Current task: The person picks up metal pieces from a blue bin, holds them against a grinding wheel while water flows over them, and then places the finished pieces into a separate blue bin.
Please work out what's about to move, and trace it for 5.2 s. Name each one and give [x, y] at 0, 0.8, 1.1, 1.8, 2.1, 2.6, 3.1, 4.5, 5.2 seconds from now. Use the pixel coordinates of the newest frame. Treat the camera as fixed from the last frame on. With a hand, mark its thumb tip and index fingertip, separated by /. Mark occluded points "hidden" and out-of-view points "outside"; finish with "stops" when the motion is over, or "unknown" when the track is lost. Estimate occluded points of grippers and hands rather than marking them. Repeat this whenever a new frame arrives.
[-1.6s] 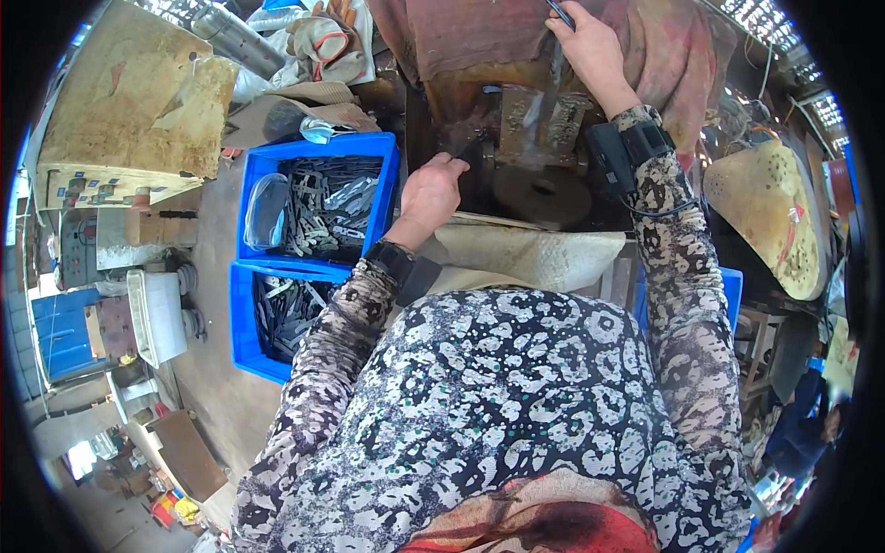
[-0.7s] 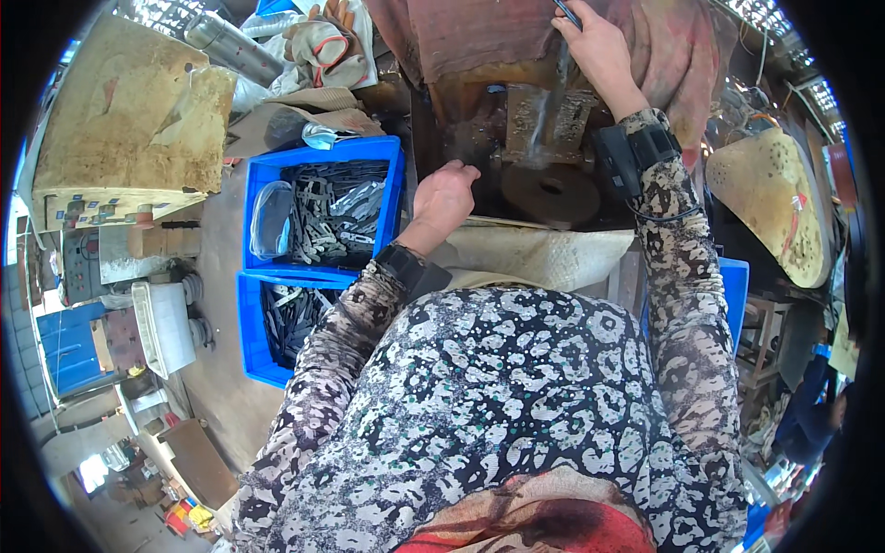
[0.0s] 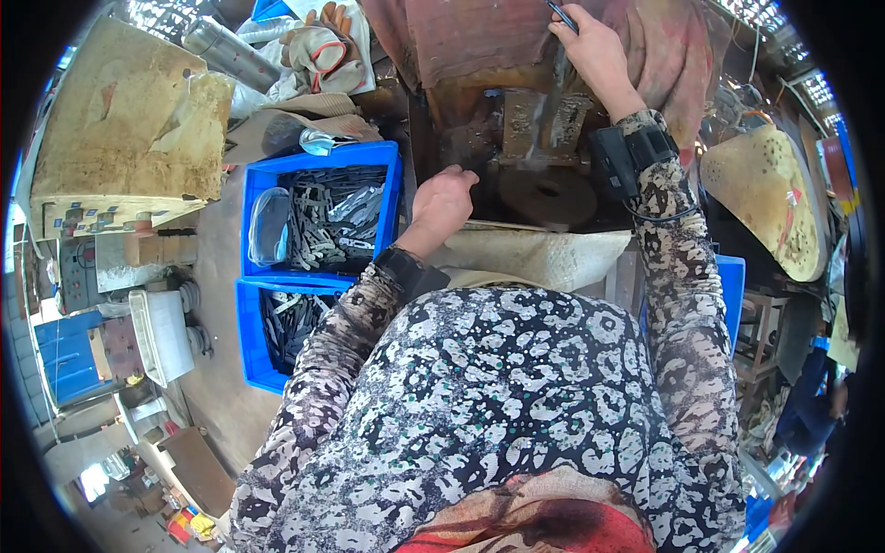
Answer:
hinged metal grinding jig with lever handle: [545, 120] [531, 121] [527, 120] [528, 119] [538, 109] [553, 124] [556, 168] stops
bunch of dark metal strips: [563, 15] [542, 16] [535, 14] [537, 13] [540, 1] [597, 132] [566, 254] [609, 163] [585, 245]
flat dark metal strip: hidden [461, 157] [455, 157] [455, 156] [472, 139] [490, 99] hidden [527, 118] [524, 122]
left hand: [462, 191]/[473, 185] [448, 186]/[458, 180] [441, 186]/[452, 181] [438, 186]/[450, 180] [459, 167]/[469, 162] [473, 131]/[488, 121] [490, 146]/[485, 146] [505, 155]/[523, 131] [506, 132]/[511, 124]
right hand: [554, 24]/[564, 18] [533, 22]/[543, 15] [524, 21]/[534, 13] [521, 15]/[532, 11] [534, 8]/[544, 6] [586, 143]/[592, 131] [562, 261]/[569, 247] [600, 180]/[592, 172] [564, 252]/[565, 241]

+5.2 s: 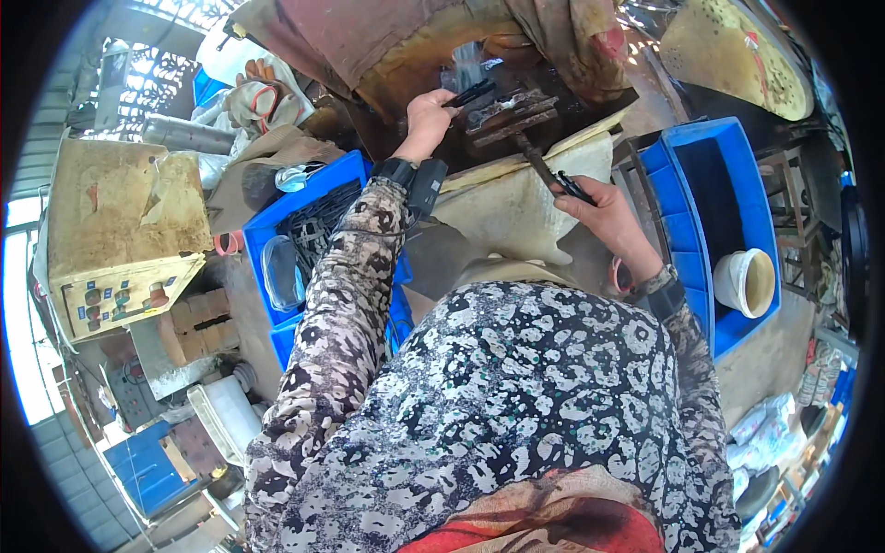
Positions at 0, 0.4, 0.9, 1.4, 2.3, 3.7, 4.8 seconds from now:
hinged metal grinding jig with lever handle: [516, 127] [517, 125] [519, 124] [519, 126] [513, 107] [482, 56] [461, 62]
bunch of dark metal strips: [575, 189] [578, 188] [579, 188] [580, 187] [581, 157] outside [495, 91]
flat dark metal strip: [470, 94] [476, 103] [477, 94] [482, 97] [428, 82] hidden hidden
left hand: [458, 111]/[459, 102] [462, 116]/[467, 107] [469, 111]/[476, 106] [471, 111]/[481, 105] [424, 107]/[432, 99] [436, 132]/[448, 115] [459, 87]/[454, 92]
right hand: [557, 205]/[554, 193] [559, 203]/[556, 194] [563, 203]/[560, 192] [565, 204]/[562, 191] [563, 170]/[567, 151] outside [510, 111]/[490, 87]

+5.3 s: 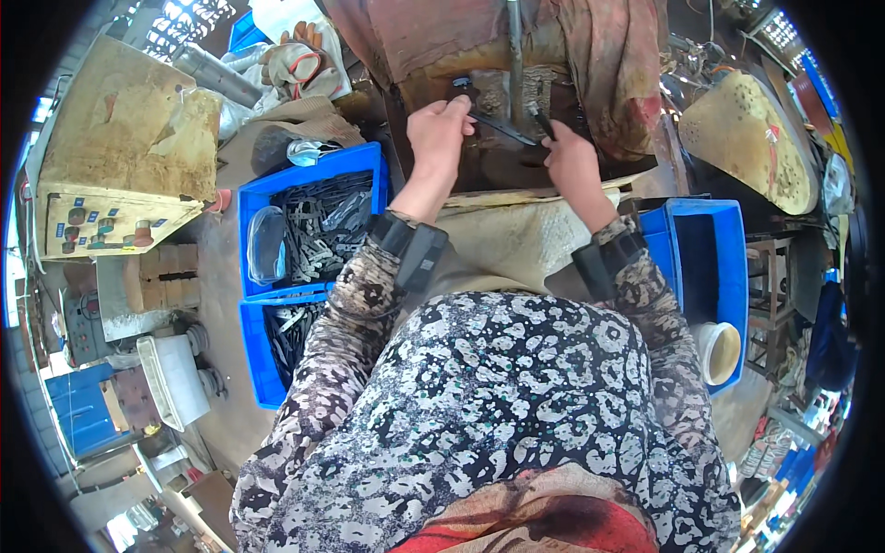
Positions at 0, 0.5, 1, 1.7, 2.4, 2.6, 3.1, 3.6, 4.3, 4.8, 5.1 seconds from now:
bunch of dark metal strips: [545, 126] [510, 133] [513, 144] [562, 108] [564, 131] [558, 137] [577, 90] outside outside outside outside
flat dark metal strip: [499, 127] hidden hidden [465, 137] hidden hidden hidden hidden hidden hidden hidden
left hand: [470, 103]/[475, 121] [491, 117]/[490, 137] [488, 131]/[493, 139] [466, 145]/[484, 129] [454, 175]/[462, 171] [454, 176]/[461, 176] [456, 179]/[463, 179] [458, 181]/[467, 179] [463, 187]/[474, 185] [457, 189]/[468, 187] [453, 187]/[464, 185]
right hand: [551, 146]/[543, 122] [515, 148]/[504, 141] [520, 152]/[507, 153] [557, 124]/[565, 131] [561, 146]/[573, 151] [560, 156]/[573, 159] [571, 107]/[579, 116] [514, 4]/outside [510, 7]/[523, 4] [502, 8]/[515, 3] [495, 9]/[507, 5]

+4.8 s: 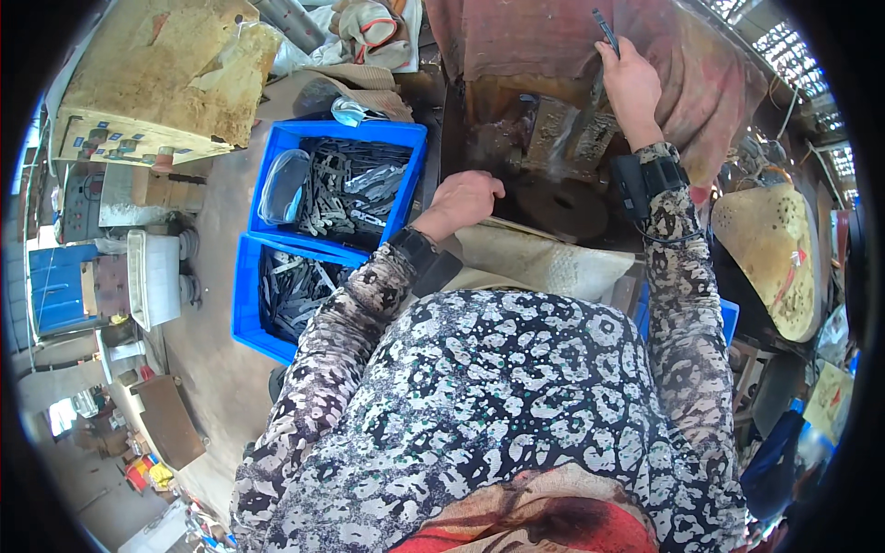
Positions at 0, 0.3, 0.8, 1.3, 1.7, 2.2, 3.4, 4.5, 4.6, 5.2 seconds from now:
hinged metal grinding jig with lever handle: [574, 134] [571, 133] [569, 133] [566, 133] [567, 131] [568, 163] [574, 144] [576, 149] [575, 149] [576, 166]
bunch of dark metal strips: [606, 33] [598, 29] [590, 25] [591, 25] [595, 19] [615, 145] [609, 29] [612, 36] [611, 36] [628, 140]
left hand: [487, 196]/[498, 198] [483, 193]/[494, 194] [480, 191]/[489, 191] [476, 192]/[488, 194] [482, 184]/[490, 183] [479, 150]/[498, 140] [490, 191]/[509, 174] [491, 195]/[507, 183] [491, 194]/[507, 182] [485, 162]/[505, 149]
right hand: [597, 43]/[611, 42] [590, 41]/[602, 40] [585, 39]/[595, 39] [585, 36]/[594, 37] [588, 29]/[600, 33] [600, 159]/[608, 155] [600, 42]/[611, 45] [604, 44]/[619, 52] [603, 44]/[618, 50] [615, 160]/[622, 153]

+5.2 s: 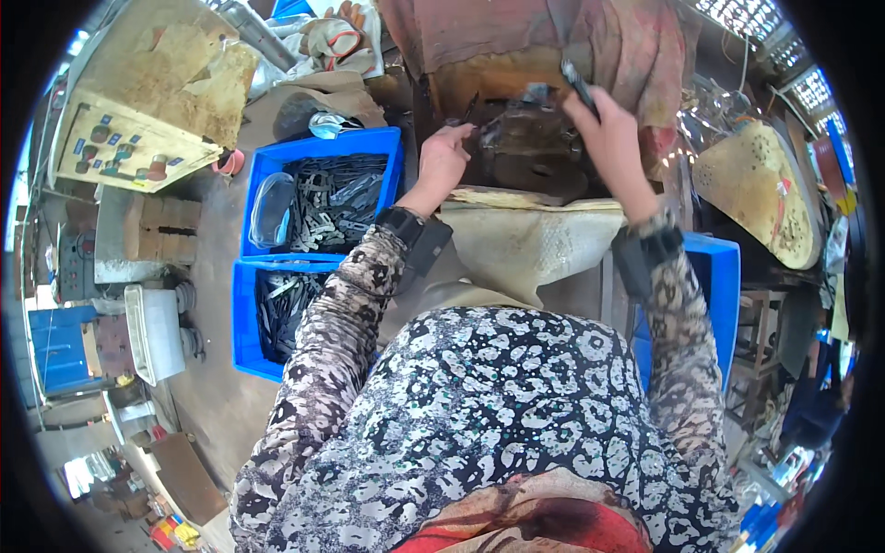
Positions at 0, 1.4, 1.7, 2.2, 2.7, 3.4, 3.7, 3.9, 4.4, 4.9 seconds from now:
hinged metal grinding jig with lever handle: [536, 122] [548, 182] [549, 179] [551, 174] [549, 176] [554, 158] [545, 122] [548, 119] [548, 114] [542, 115]
bunch of dark metal strips: [579, 87] [583, 162] [579, 154] [585, 238] [568, 266] [582, 233] [602, 95] [584, 33] [572, 12] [599, 121]
flat dark metal strip: [469, 109] hidden [540, 137] [518, 127] [525, 145] [504, 132] hidden hidden hidden hidden
left hand: [455, 148]/[472, 133] [525, 154]/[515, 156] [534, 175]/[535, 167] [492, 137]/[507, 124] [495, 145]/[517, 141] [471, 148]/[486, 128] [487, 169]/[495, 156] [489, 170]/[495, 159] [492, 171]/[495, 165] [489, 172]/[492, 167]
right hand: [572, 107]/[578, 101] [572, 157]/[570, 152] [566, 149]/[564, 144] [570, 247]/[571, 238] [552, 274]/[561, 249] [569, 234]/[576, 211] [582, 103]/[596, 94] [567, 46]/[579, 41] [557, 18]/[568, 20] [588, 131]/[590, 140]

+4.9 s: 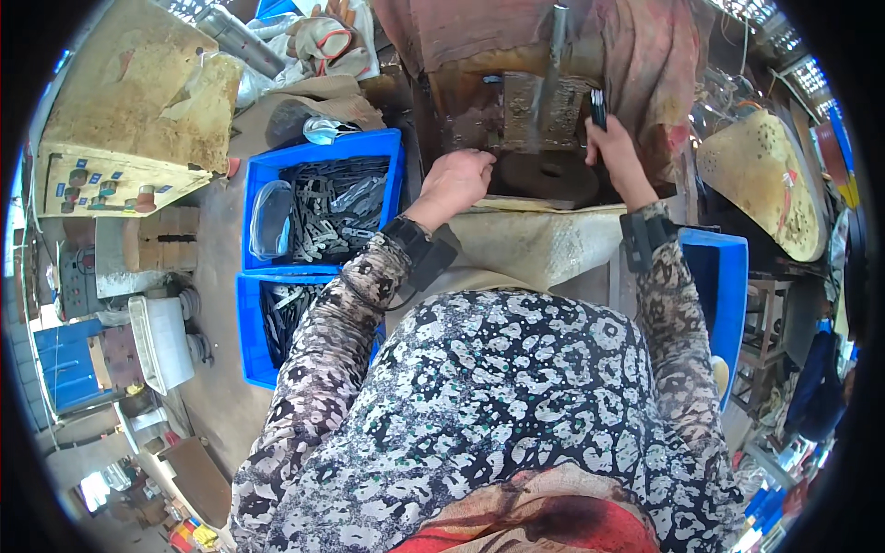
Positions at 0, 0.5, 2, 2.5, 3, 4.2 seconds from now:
bunch of dark metal strips: [599, 111] [587, 137] stops
right hand: [587, 121]/[590, 131] [576, 152]/[579, 156] [583, 149]/[594, 154] stops

